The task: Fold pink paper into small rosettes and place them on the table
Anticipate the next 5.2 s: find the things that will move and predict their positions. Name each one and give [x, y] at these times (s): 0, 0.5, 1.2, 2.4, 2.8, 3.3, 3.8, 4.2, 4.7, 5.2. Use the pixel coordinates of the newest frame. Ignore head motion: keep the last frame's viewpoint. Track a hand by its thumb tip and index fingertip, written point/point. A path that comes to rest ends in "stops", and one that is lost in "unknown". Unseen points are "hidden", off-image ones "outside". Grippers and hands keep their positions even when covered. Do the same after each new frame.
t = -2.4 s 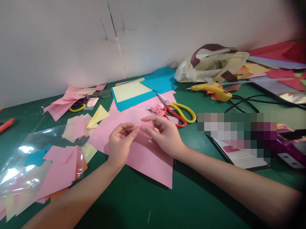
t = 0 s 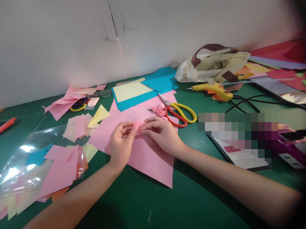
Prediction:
small folded pink paper: [139, 126] [140, 126] [145, 128] [136, 128] stops
left hand: [137, 126]/[133, 124] [139, 128]/[137, 127] [140, 130]/[145, 128] [141, 128]/[141, 128] [132, 125]/[136, 129] [137, 126]/[139, 126] [140, 126]/[141, 132] [139, 127]/[140, 128] stops
right hand: [143, 130]/[139, 130] [143, 129]/[141, 130] [143, 129]/[148, 117] [145, 127]/[144, 125] [142, 133]/[138, 127] [142, 128]/[140, 129] [143, 129]/[141, 129] [145, 126]/[139, 126] [145, 125]/[139, 124] [144, 125]/[138, 124]

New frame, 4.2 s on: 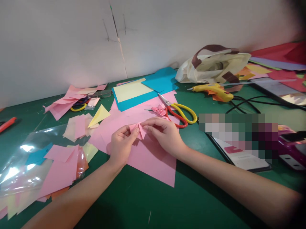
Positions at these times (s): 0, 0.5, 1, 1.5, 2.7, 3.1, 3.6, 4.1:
left hand: [139, 127]/[140, 128] [140, 127]/[141, 126] [139, 126]/[139, 126] [138, 126]/[139, 125] [139, 127]/[139, 123] [136, 127]/[136, 122] [140, 126]/[140, 125] [144, 130]/[141, 124]
right hand: [145, 127]/[140, 126] [146, 125]/[139, 124] [145, 125]/[138, 124] [145, 125]/[139, 123] [147, 123]/[137, 121] [144, 133]/[134, 125] [143, 129]/[140, 128] [144, 127]/[143, 118]

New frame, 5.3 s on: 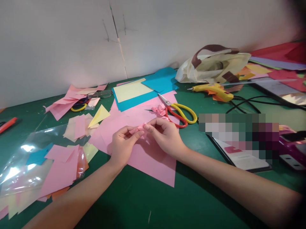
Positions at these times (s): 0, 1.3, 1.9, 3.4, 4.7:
small folded pink paper: [140, 130] [137, 130] [135, 126] [136, 123] [138, 129]
left hand: [144, 130]/[140, 134] [138, 126]/[133, 117] [140, 125]/[132, 117] [141, 127]/[137, 125] [142, 130]/[138, 118]
right hand: [144, 125]/[145, 131] [146, 128]/[143, 129] [145, 132]/[143, 132] [142, 128]/[143, 134] [144, 130]/[141, 129]

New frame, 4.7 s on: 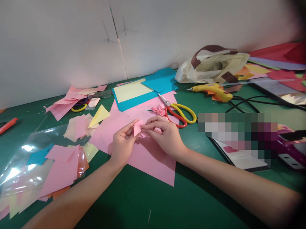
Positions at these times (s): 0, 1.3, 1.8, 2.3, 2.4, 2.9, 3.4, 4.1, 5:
left hand: [142, 129]/[138, 118] [134, 123]/[135, 132] [136, 124]/[138, 128] [134, 123]/[138, 132] [137, 125]/[138, 131] [139, 125]/[138, 134] [135, 124]/[135, 139] [140, 127]/[140, 134] [138, 126]/[140, 133]
right hand: [144, 130]/[140, 129] [143, 127]/[143, 129] [144, 125]/[145, 130] [145, 127]/[144, 130] [145, 126]/[144, 129] [144, 127]/[144, 131] [142, 129]/[145, 134] stops

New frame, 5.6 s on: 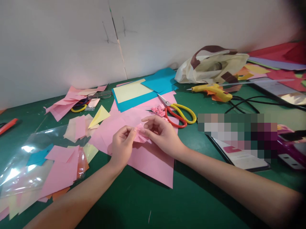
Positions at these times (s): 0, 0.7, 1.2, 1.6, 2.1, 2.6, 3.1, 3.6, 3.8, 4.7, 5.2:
left hand: [137, 127]/[139, 136] [144, 131]/[142, 126] [144, 132]/[145, 124] [143, 136]/[147, 131] [145, 132]/[148, 131] [145, 133]/[145, 124] [144, 131]/[147, 125] [141, 128]/[147, 126] [149, 134]/[150, 124] [145, 131]/[146, 127] [148, 134]/[147, 135]
right hand: [141, 130]/[142, 126] [144, 129]/[139, 126] [148, 127]/[142, 125] [144, 130]/[138, 126] [144, 130]/[139, 130] [148, 127]/[147, 128] [151, 129]/[142, 126] [148, 131]/[143, 131] [149, 130]/[145, 131] [145, 128]/[144, 125] [146, 127]/[147, 131]

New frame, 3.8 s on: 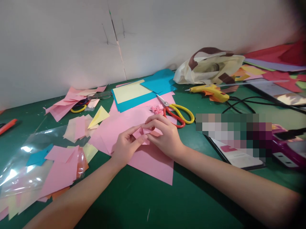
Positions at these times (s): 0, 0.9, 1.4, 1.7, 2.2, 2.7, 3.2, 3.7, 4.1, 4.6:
small folded pink paper: [142, 135] [142, 135] [140, 133] [142, 128] [138, 127] [136, 125] [138, 129] stops
left hand: [147, 133]/[149, 124] [144, 130]/[144, 127] [147, 133]/[146, 135] [142, 128]/[138, 123] [134, 126]/[135, 123] [138, 127]/[134, 124] [137, 126]/[135, 127] [137, 126]/[134, 127] [137, 126]/[136, 123] [138, 129]/[135, 127]
right hand: [148, 130]/[144, 131] [144, 127]/[143, 125] [145, 127]/[146, 131] [148, 122]/[149, 122] [144, 131]/[135, 122] [142, 129]/[138, 128] [141, 128]/[141, 125] [139, 132]/[137, 123] [144, 127]/[142, 126] [144, 132]/[137, 129]

